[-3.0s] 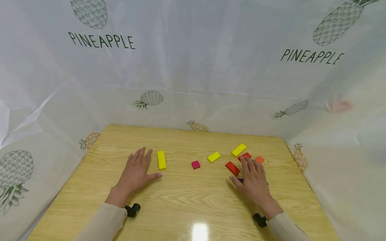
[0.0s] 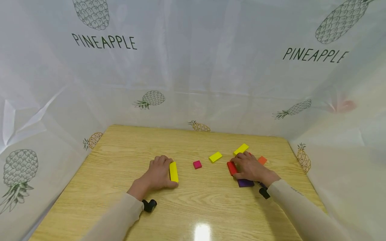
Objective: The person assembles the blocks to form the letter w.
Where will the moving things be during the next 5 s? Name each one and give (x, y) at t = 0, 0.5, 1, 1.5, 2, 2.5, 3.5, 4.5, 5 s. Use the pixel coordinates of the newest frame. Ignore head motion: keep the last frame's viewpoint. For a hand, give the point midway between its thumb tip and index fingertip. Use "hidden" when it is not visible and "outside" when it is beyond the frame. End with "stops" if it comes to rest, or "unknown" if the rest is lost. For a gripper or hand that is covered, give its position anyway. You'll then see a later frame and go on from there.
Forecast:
long yellow block: (174, 172) (180, 182) stops
red rectangular block: (232, 168) (232, 168) (232, 168) (232, 168) (232, 168) (232, 169) (208, 157) (178, 163) (178, 163)
left hand: (175, 175) (182, 185) (183, 185) (180, 186) stops
right hand: (234, 170) (234, 170) (234, 171) (234, 170) (235, 170) (236, 171) (211, 161) (180, 165) (180, 165)

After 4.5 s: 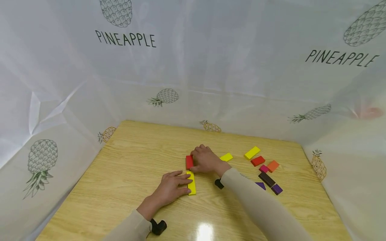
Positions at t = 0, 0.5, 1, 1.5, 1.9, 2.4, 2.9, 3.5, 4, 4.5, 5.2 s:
pink square block: (208, 165) (208, 165) (208, 165) (208, 165) (208, 165) (208, 165) (208, 165) (208, 165) (207, 165) (208, 167) (209, 177)
right hand: (191, 164) (191, 164) (191, 166) (190, 166) (190, 166) (195, 165) (199, 165) (211, 166) (210, 167) (211, 169) (212, 181)

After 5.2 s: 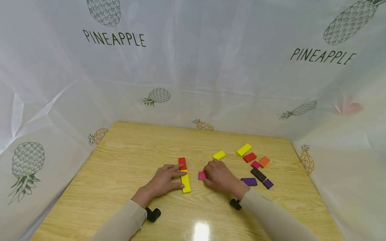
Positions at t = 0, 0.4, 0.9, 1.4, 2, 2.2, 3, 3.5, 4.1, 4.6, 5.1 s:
pink square block: (202, 175) (199, 186) (195, 193) (194, 194) (194, 193) (194, 193) (197, 199) (198, 199) (196, 195) stops
right hand: (205, 178) (202, 189) (198, 198) (197, 198) (197, 197) (197, 197) (200, 202) (200, 202) (199, 199) stops

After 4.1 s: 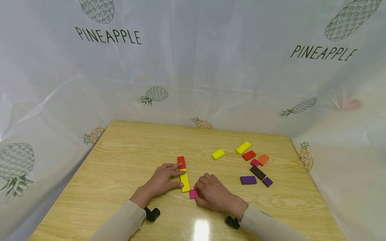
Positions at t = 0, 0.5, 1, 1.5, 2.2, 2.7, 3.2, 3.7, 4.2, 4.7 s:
right hand: (196, 198) (197, 198) (197, 197) (196, 198) (196, 198) (196, 199) (198, 195) (205, 187) (212, 177) (221, 161)

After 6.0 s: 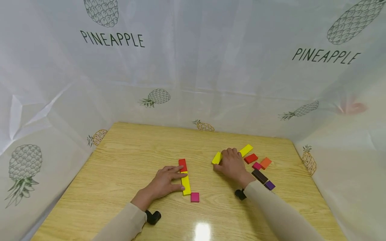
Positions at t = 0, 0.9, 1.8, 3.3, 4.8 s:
short yellow block: (217, 158) (209, 176) (205, 185) stops
right hand: (220, 164) (212, 181) (207, 189) stops

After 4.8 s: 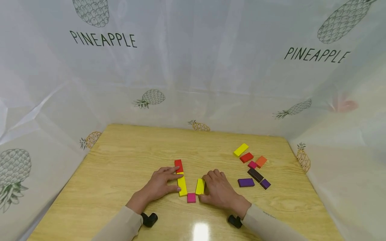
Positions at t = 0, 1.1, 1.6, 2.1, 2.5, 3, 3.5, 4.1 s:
right hand: (202, 191) (202, 190) (201, 190) (216, 175) (240, 165) (249, 162) stops

